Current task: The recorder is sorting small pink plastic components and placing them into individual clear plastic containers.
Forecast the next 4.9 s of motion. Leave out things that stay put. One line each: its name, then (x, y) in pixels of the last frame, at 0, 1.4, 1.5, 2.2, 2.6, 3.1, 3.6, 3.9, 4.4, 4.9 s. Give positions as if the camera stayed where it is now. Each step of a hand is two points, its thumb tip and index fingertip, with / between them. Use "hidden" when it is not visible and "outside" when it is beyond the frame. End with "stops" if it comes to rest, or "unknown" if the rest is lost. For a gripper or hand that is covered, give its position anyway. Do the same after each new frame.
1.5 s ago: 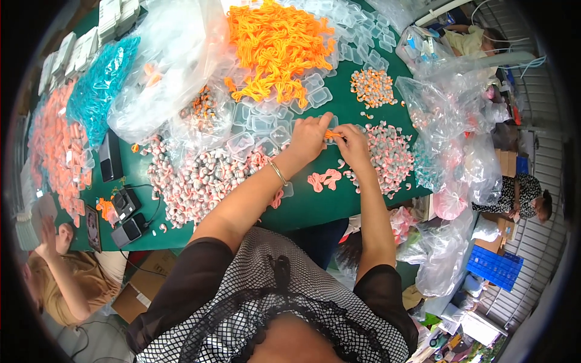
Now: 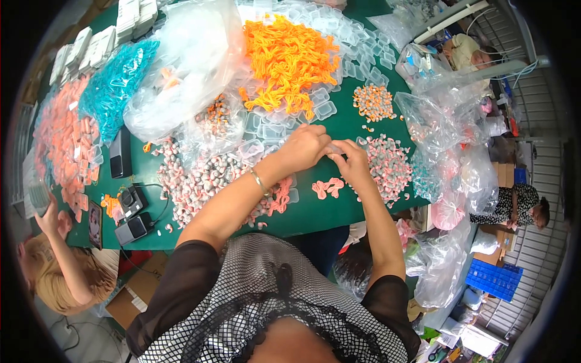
orange cord bundle: hidden hidden hidden (311, 112) (311, 112) (311, 112) (311, 112) (313, 112) (338, 125) (337, 141)
orange and grey earplug: hidden hidden hidden hidden (353, 126) (339, 141) (339, 143) hidden hidden hidden
left hand: (329, 151)/(328, 145) (222, 114)/(226, 110) (224, 112)/(224, 110) (221, 116)/(224, 111) (318, 141)/(319, 136) (332, 143)/(331, 140) (330, 150)/(334, 134) stops
right hand: (332, 155)/(333, 143) (348, 143)/(348, 138) (350, 144)/(349, 140) (364, 118)/(365, 113) (355, 126)/(356, 124) (340, 142)/(343, 141) (345, 140)/(346, 138) (324, 117)/(321, 108) (344, 128)/(345, 123) (342, 143)/(343, 139)

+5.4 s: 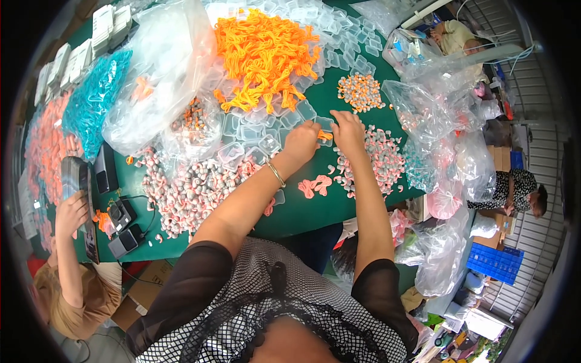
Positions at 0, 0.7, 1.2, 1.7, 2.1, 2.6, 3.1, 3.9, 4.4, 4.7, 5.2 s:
clear plastic hinged case: (325, 131) (327, 138) (321, 146) hidden hidden hidden hidden hidden hidden hidden hidden
clear plastic hinged case: hidden hidden hidden (306, 113) (306, 113) (313, 117) (322, 125) stops
left hand: (317, 146)/(318, 130) (321, 142)/(321, 132) (321, 147)/(316, 139) (148, 86)/(143, 83) (215, 115)/(218, 106) (298, 134)/(301, 127) (293, 128)/(295, 125) (197, 120)/(198, 112) (194, 118)/(192, 112) (191, 118)/(189, 113) (249, 126)/(248, 121)
right hand: (334, 124)/(334, 116) (328, 145)/(329, 131) (321, 152)/(323, 142) (321, 135)/(320, 129) (313, 121)/(315, 117) (320, 126)/(323, 125) (331, 128)/(328, 123) (336, 124)/(332, 120) (359, 116)/(356, 112) (350, 107)/(352, 103) (349, 108)/(351, 106)

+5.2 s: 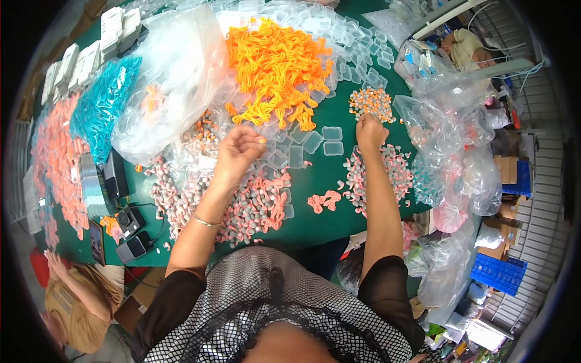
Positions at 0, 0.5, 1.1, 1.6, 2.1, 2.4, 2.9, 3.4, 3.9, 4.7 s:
clear plastic hinged case: (332, 141) (332, 141) (333, 140) (334, 140) (335, 140) (336, 140) (333, 140) (334, 140) (339, 144) (308, 150)
orange cord bundle: hidden hidden (307, 121) (307, 121) (306, 118) (341, 121) (334, 147) (336, 146) (338, 147) hidden
orange and grey earplug: (262, 141) (327, 150) hidden hidden hidden hidden hidden hidden hidden hidden
orange and grey earplug: hidden (357, 117) (339, 147) (338, 149) (338, 149) (339, 150) hidden hidden hidden hidden
left hand: (260, 141)/(260, 136) (325, 152)/(325, 147) (328, 150)/(330, 149) (330, 155)/(331, 144) (331, 155)/(330, 145) (329, 156)/(331, 144) (327, 158)/(330, 143) (327, 156)/(329, 142) (330, 154)/(335, 134) (298, 158)/(297, 146)
right hand: (360, 122)/(362, 120) (358, 123)/(359, 119) (344, 147)/(342, 145) (345, 143)/(341, 140) (304, 124)/(315, 121) (342, 129)/(343, 124) (340, 147)/(341, 143) (341, 142)/(340, 137) (345, 143)/(345, 133) (309, 158)/(307, 146)

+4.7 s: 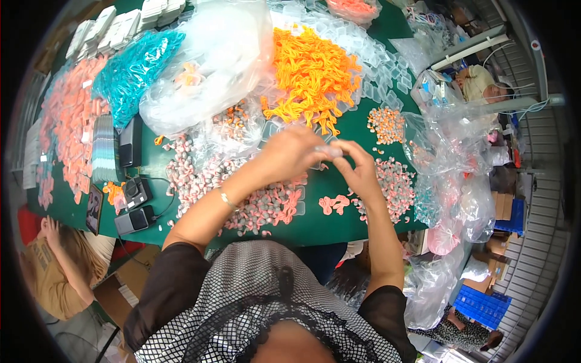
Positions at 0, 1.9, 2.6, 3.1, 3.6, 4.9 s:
left hand: (323, 155)/(323, 145) (330, 148)/(331, 145) (234, 124)/(236, 119) (233, 125)/(232, 122) (232, 126)/(231, 126) (337, 155)/(336, 153)
right hand: (331, 159)/(331, 148) (367, 134)/(369, 134) (368, 138)/(371, 135) (358, 148)/(362, 144) (356, 151)/(360, 146) (356, 158)/(358, 154)

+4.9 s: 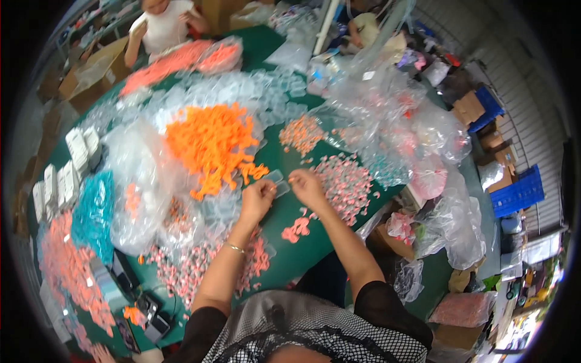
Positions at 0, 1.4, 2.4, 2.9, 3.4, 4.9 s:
orange cord bundle: (260, 172) (260, 172) (260, 172) (267, 161) (291, 172) (288, 176)
left hand: (274, 190)/(272, 190) (281, 196)/(277, 184) (277, 200)/(277, 184) (277, 198)/(277, 185) (276, 198)/(276, 184) (278, 191)/(279, 174)
right hand: (293, 181)/(292, 176) (286, 190)/(284, 186) (262, 171)/(261, 166) (272, 166)/(272, 161) (295, 175)/(295, 170) (296, 175)/(295, 173)

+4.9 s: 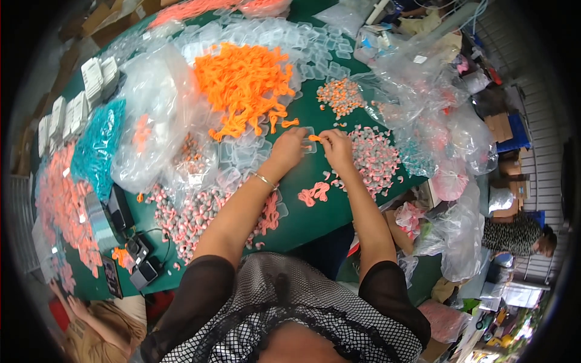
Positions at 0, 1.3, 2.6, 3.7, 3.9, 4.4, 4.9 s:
clear plastic hinged case: (308, 141) (306, 144) (292, 162) hidden hidden hidden hidden
clear plastic hinged case: hidden hidden hidden (266, 158) (271, 160) (301, 139) (301, 140)
orange cord bundle: (316, 138) (305, 147) hidden hidden hidden hidden hidden
left hand: (301, 151)/(306, 133) (299, 158)/(302, 142) (284, 171)/(281, 160) (131, 126)/(124, 122) (139, 132)/(133, 123) (187, 147)/(189, 138) (197, 154)/(197, 150)
right hand: (323, 139)/(323, 136) (311, 142)/(309, 138) (293, 167)/(291, 157) (268, 162)/(265, 151) (269, 161)/(268, 152) (310, 128)/(309, 125) (306, 131)/(304, 124)

